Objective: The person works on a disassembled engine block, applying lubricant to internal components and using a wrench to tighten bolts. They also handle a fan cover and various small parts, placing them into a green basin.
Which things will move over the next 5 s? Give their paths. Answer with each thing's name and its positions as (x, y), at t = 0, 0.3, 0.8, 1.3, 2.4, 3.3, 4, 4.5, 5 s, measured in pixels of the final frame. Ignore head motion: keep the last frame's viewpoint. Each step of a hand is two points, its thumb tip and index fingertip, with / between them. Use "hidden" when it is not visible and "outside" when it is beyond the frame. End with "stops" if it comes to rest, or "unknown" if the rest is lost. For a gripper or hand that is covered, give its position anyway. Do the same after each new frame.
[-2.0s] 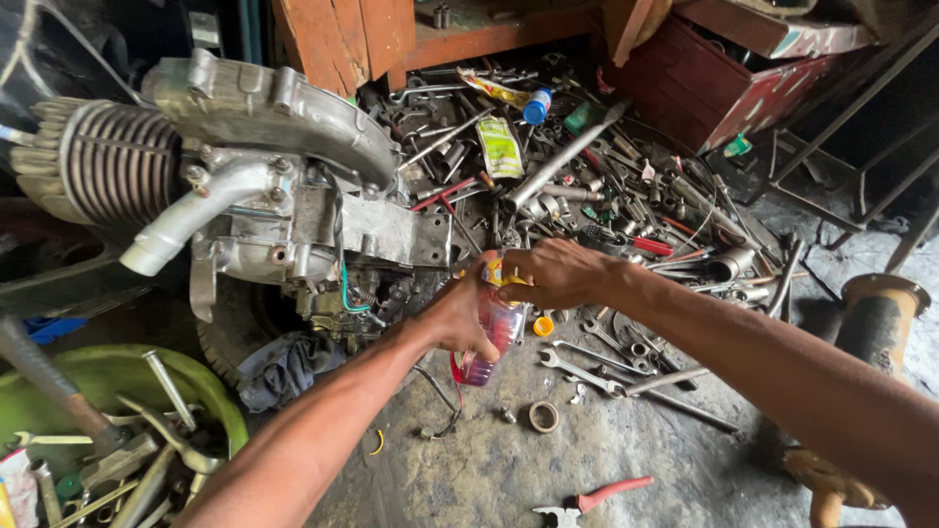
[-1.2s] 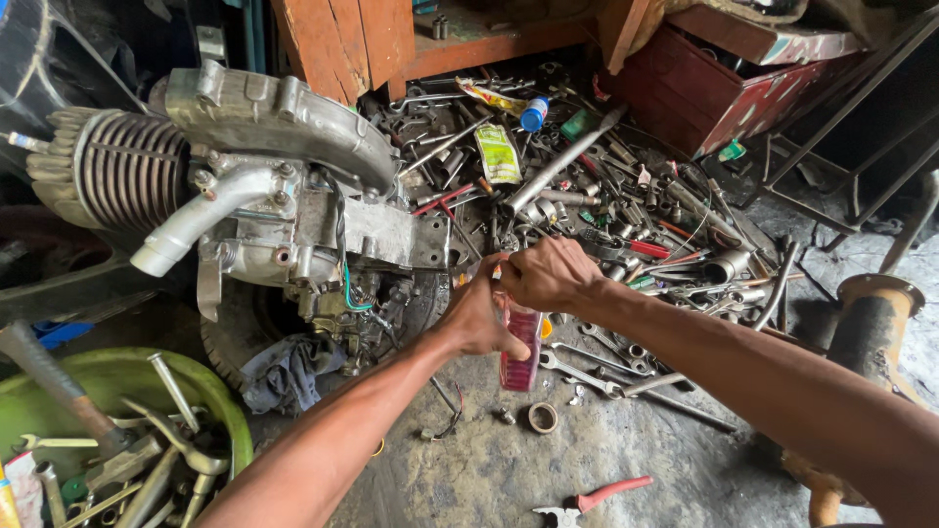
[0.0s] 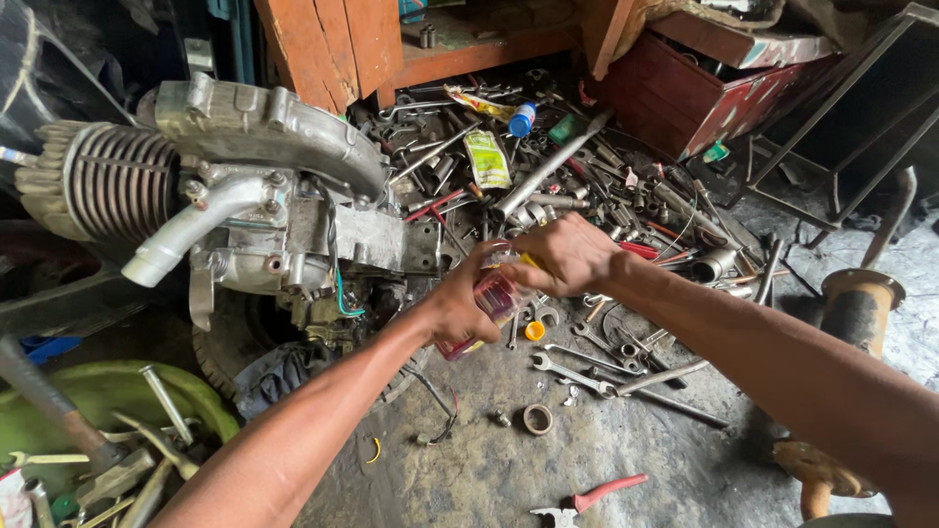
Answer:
red oil bottle with yellow cap: (489, 304) (490, 300) (492, 301) (498, 295) outside hidden outside stops
blue-grey rag: (279, 378) (279, 378) (279, 378) (279, 378) (279, 378) (310, 414) (97, 490) (168, 459) (216, 402)
left hand: (491, 339)/(503, 241) (493, 335)/(496, 243) (504, 336)/(491, 226) (492, 327)/(483, 234) outside outside outside/(143, 452) outside/(128, 424) (135, 401)/(128, 352)
right hand: (515, 270)/(512, 259) (513, 249)/(520, 258) (512, 253)/(526, 259) (521, 242)/(535, 266) (82, 521)/(100, 483) (265, 433)/(218, 367) (87, 517)/(70, 488) (133, 454)/(87, 438) (123, 435)/(131, 419)

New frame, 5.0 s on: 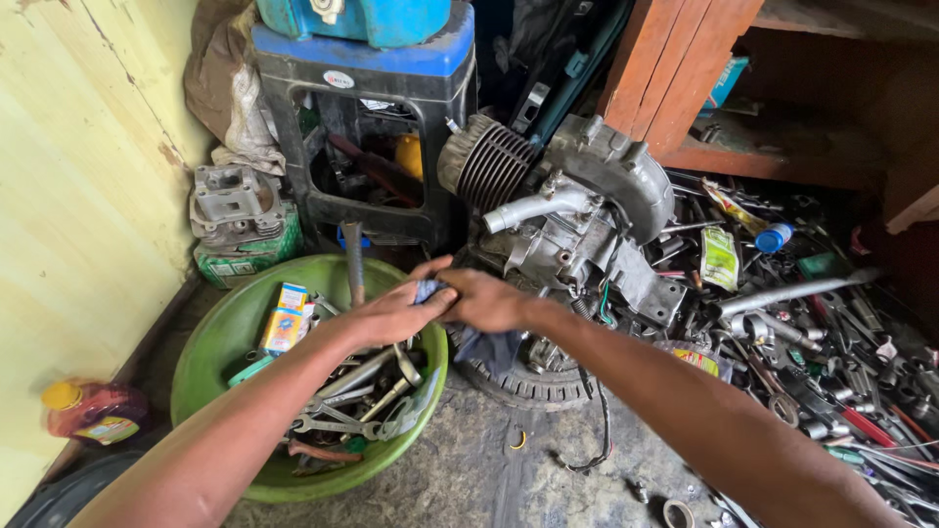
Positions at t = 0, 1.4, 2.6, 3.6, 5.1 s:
blue-grey rag: (472, 326) hidden (594, 309) (569, 306) (551, 432)
left hand: (450, 295)/(448, 264) (566, 191)/(545, 184) (556, 207)/(530, 196) (564, 212)/(537, 193) (583, 408)/(588, 406)
right hand: (440, 311)/(437, 305) (579, 261)/(539, 259) (555, 318)/(552, 296) (562, 343)/(541, 335) (640, 503)/(649, 485)

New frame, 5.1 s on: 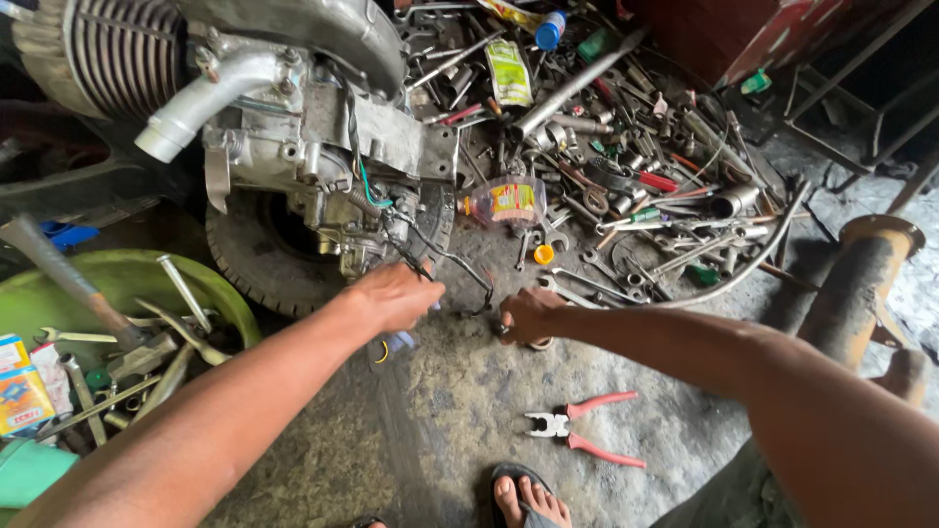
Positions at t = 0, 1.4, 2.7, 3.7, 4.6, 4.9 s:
blue-grey rag: (396, 340) (132, 91) (231, 141) (279, 142) hidden hidden
short metal plug bolt: (503, 326) (180, 133) hidden hidden hidden hidden
left hand: (409, 305)/(414, 300) (156, 84)/(101, 66) (259, 176)/(220, 85) (274, 148)/(248, 142) (226, 157)/(239, 147) (240, 167)/(231, 139)
right hand: (505, 348)/(508, 326) (264, 138)/(248, 130) (260, 141)/(289, 119) (302, 131)/(332, 113) (311, 150)/(330, 128) (308, 154)/(329, 128)

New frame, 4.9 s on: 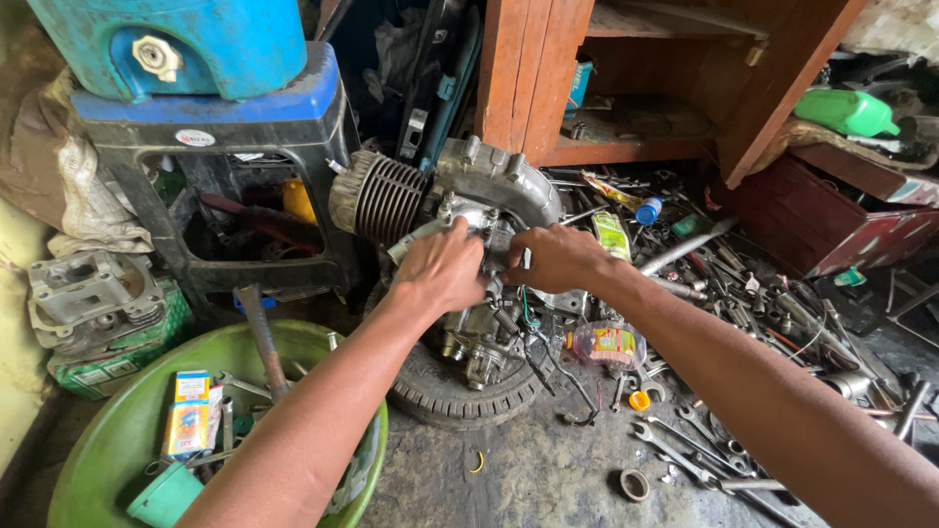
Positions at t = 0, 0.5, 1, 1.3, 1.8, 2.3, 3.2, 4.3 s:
left hand: (457, 284)/(454, 266) (461, 284)/(480, 281) (453, 275)/(467, 265) (453, 274)/(463, 266) (458, 276)/(477, 270) (468, 283)/(456, 266) (456, 285)/(463, 259) (555, 317)/(539, 319)
right hand: (502, 283)/(515, 269) (499, 285)/(513, 266) (500, 283)/(517, 265) (501, 281)/(518, 263) (500, 282)/(517, 264) (502, 286)/(518, 267) (502, 285)/(512, 258) (609, 322)/(585, 298)

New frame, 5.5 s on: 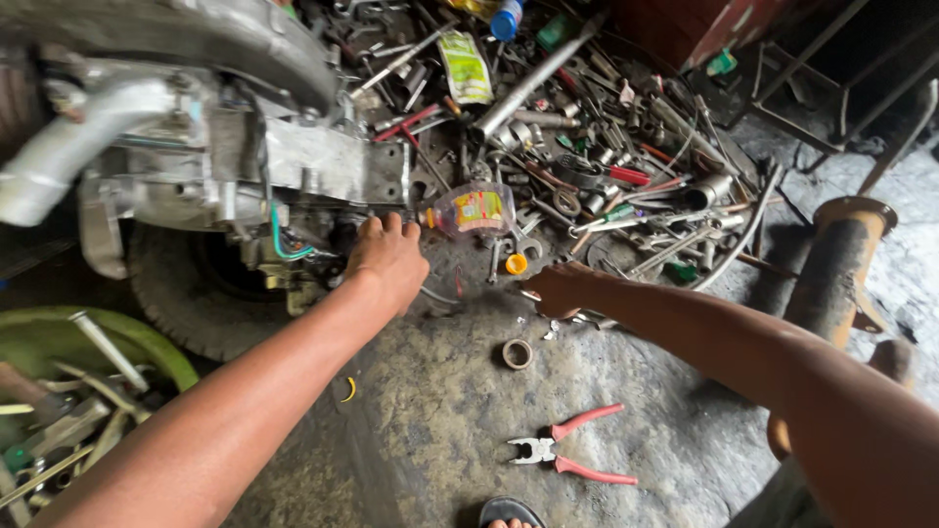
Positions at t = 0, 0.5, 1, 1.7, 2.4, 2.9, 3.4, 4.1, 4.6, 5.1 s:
blue-grey rag: hidden (283, 263) outside (60, 164) (57, 162) (55, 161) (69, 158) (62, 156) (70, 147) (59, 196)
short metal plug bolt: hidden hidden (212, 216) (214, 194) (202, 199) (204, 196) (197, 201) (180, 200) stops
steel open-end wrench: (540, 298) (367, 204) (144, 239) (141, 200) (131, 224) (124, 220) (114, 236) hidden hidden hidden
left hand: (387, 299)/(396, 269) (265, 247)/(286, 240) outside (88, 144)/(33, 152) (88, 144)/(53, 181) (88, 143)/(56, 174) (98, 145)/(66, 183) (83, 147)/(49, 173) (90, 133)/(56, 168) (87, 133)/(59, 173)
right hand: (542, 306)/(527, 292) (433, 183)/(417, 177) (256, 182)/(276, 176) (258, 165)/(266, 157) (251, 190)/(257, 186) (255, 182)/(267, 180) (257, 192)/(264, 192) (221, 290)/(243, 180) (234, 256)/(270, 183) (234, 262)/(274, 201)

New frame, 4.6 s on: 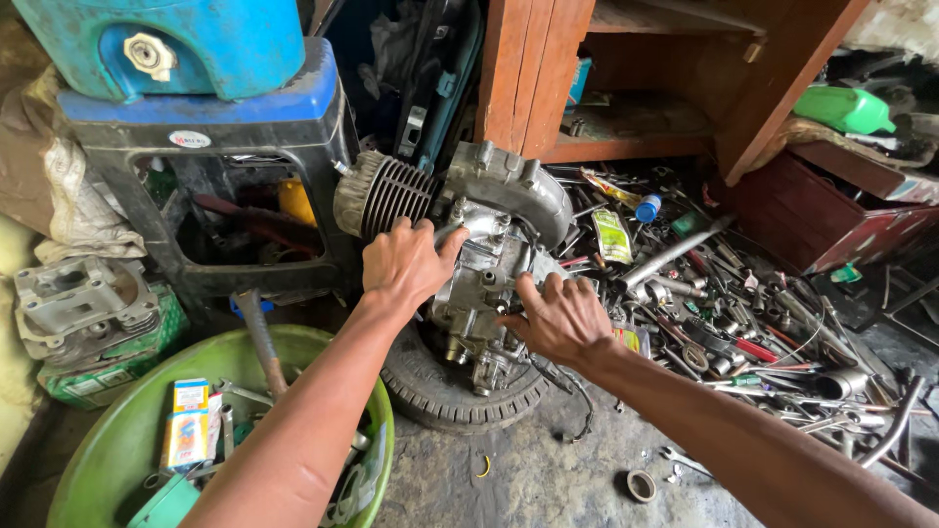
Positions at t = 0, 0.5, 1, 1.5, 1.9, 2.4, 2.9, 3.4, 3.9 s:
blue-grey rag: (443, 236) (428, 259) (413, 284) (396, 309) (341, 298) (277, 402) (204, 441) (247, 451) hidden
steel open-end wrench: hidden hidden hidden hidden (549, 286) (642, 432) hidden hidden hidden
small teal plastic cup: (167, 503) (167, 503) (167, 503) (167, 503) (167, 503) (167, 503) (167, 503) (165, 520) outside
left hand: (464, 232)/(423, 244) (463, 232)/(422, 247) (462, 233)/(422, 248) (454, 234)/(407, 253) (333, 290)/(335, 271) (305, 375)/(294, 374) (191, 399)/(206, 415) outside/(163, 520) (155, 500)/outside
right hand: (497, 320)/(529, 283) (496, 324)/(532, 293) (494, 319)/(525, 289) (492, 337)/(525, 281) (538, 299)/(560, 283) (596, 404)/(616, 403) (312, 443)/(307, 443) (218, 438)/(256, 434) (224, 453)/(233, 435)

